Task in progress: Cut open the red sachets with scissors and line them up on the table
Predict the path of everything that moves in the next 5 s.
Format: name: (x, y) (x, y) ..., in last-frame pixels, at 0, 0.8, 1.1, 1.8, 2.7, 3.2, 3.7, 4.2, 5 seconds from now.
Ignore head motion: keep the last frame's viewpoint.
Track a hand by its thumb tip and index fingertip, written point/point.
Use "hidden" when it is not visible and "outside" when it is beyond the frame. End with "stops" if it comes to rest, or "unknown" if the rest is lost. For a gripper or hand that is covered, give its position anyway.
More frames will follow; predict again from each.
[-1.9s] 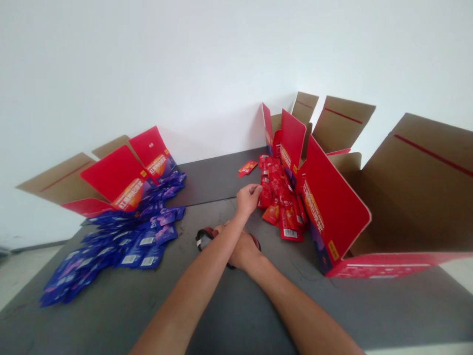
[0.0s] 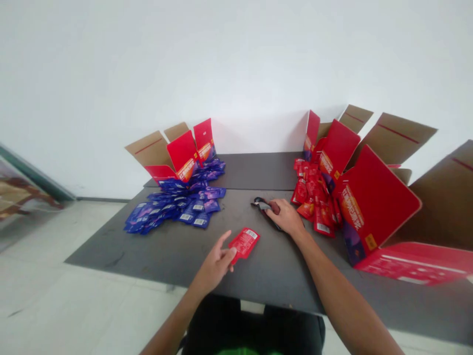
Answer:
red sachet: (244, 243) (246, 256) (244, 238) (242, 267) (245, 256) (244, 267) (245, 255) (247, 255) (239, 255)
maroon and grey cloth: (271, 209) (268, 207) (225, 262) (235, 246) (237, 225) (230, 245) (242, 216) (263, 210) (271, 208)
left hand: (237, 246)/(232, 232) (248, 308)/(249, 285) (242, 306)/(251, 290) (239, 302)/(249, 292) (242, 301)/(249, 291) (242, 301)/(249, 292) (241, 302)/(249, 289) (242, 298)/(249, 280) (226, 259)/(221, 257)
right hand: (267, 209)/(269, 206) (264, 208)/(265, 203) (234, 263)/(230, 250) (235, 255)/(231, 243) (239, 232)/(235, 222) (234, 252)/(230, 238) (245, 220)/(241, 213) (262, 214)/(261, 205) (269, 211)/(269, 204)

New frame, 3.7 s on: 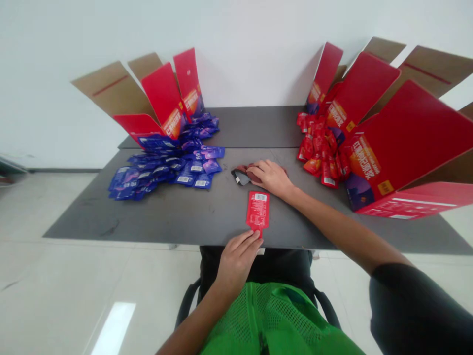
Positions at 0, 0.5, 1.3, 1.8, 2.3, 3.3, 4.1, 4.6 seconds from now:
red sachet: (258, 211) (259, 211) (254, 211) (260, 215) (253, 227) (259, 218) (261, 215) (258, 220)
maroon and grey cloth: (249, 176) (274, 167) (282, 164) (279, 168) (247, 209) (253, 188) (257, 178) (251, 194)
left hand: (258, 250)/(264, 239) (258, 247)/(265, 232) (243, 216)/(235, 214) (260, 258)/(253, 231) (257, 258)/(262, 244) stops
right hand: (252, 179)/(248, 172) (273, 171)/(272, 162) (280, 167)/(280, 160) (275, 171)/(275, 165) (250, 216)/(247, 206) (256, 196)/(252, 184) (260, 187)/(258, 176) (256, 199)/(253, 189)

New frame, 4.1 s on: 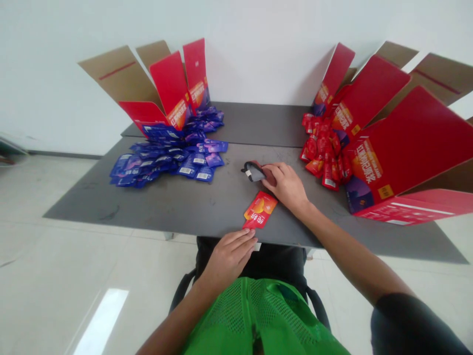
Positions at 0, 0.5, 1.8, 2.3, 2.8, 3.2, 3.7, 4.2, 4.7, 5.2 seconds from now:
red sachet: (260, 210) (257, 215) (259, 183) (324, 137) (319, 134) (310, 147) (316, 158) stops
maroon and grey cloth: (259, 174) (252, 189) (280, 176) (263, 184) (262, 187) (263, 187) (260, 185) (266, 178) (316, 198) (423, 248)
left hand: (252, 249)/(259, 240) (252, 248)/(261, 240) (246, 181)/(239, 183) (325, 118)/(308, 131) (319, 131)/(311, 130) (315, 133)/(312, 132) (310, 135)/(311, 132) (261, 142)/(260, 144) (237, 167)/(243, 165) (246, 174)/(252, 181)
right hand: (262, 182)/(260, 172) (256, 194)/(254, 184) (274, 178)/(276, 172) (256, 190)/(258, 180) (252, 191)/(253, 182) (253, 189)/(251, 180) (253, 192)/(255, 183) (262, 183)/(261, 175) (315, 199)/(312, 187) (424, 253)/(413, 235)

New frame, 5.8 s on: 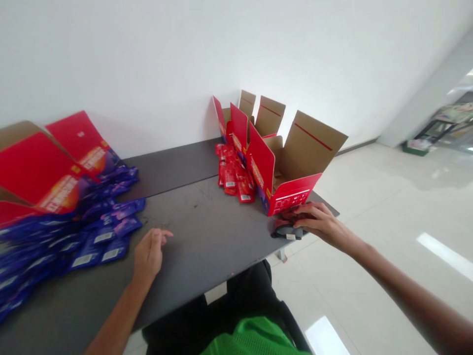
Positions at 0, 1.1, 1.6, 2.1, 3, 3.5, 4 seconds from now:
maroon and grey cloth: (292, 225) (299, 215) stops
left hand: (158, 232)/(171, 236) (175, 231)/(173, 236) (176, 231)/(174, 234) (178, 230)/(178, 236) (179, 234)/(178, 242) (183, 236)/(182, 244) (184, 237)/(182, 242)
right hand: (305, 226)/(296, 225) (315, 231)/(323, 211) (322, 227)/(331, 218) unknown

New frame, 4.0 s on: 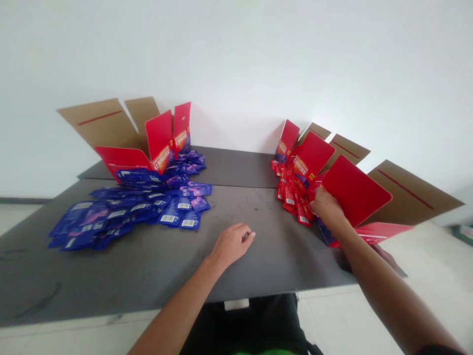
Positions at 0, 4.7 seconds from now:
left hand: (252, 234)/(249, 239) (264, 248)/(260, 247)
right hand: (316, 200)/(316, 195) (227, 164)/(228, 157)

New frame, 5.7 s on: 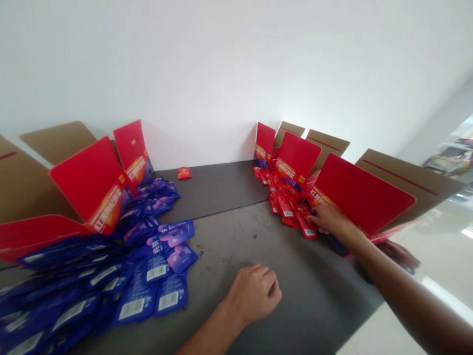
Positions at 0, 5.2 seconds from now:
right hand: (309, 215)/(313, 219) (247, 184)/(248, 181)

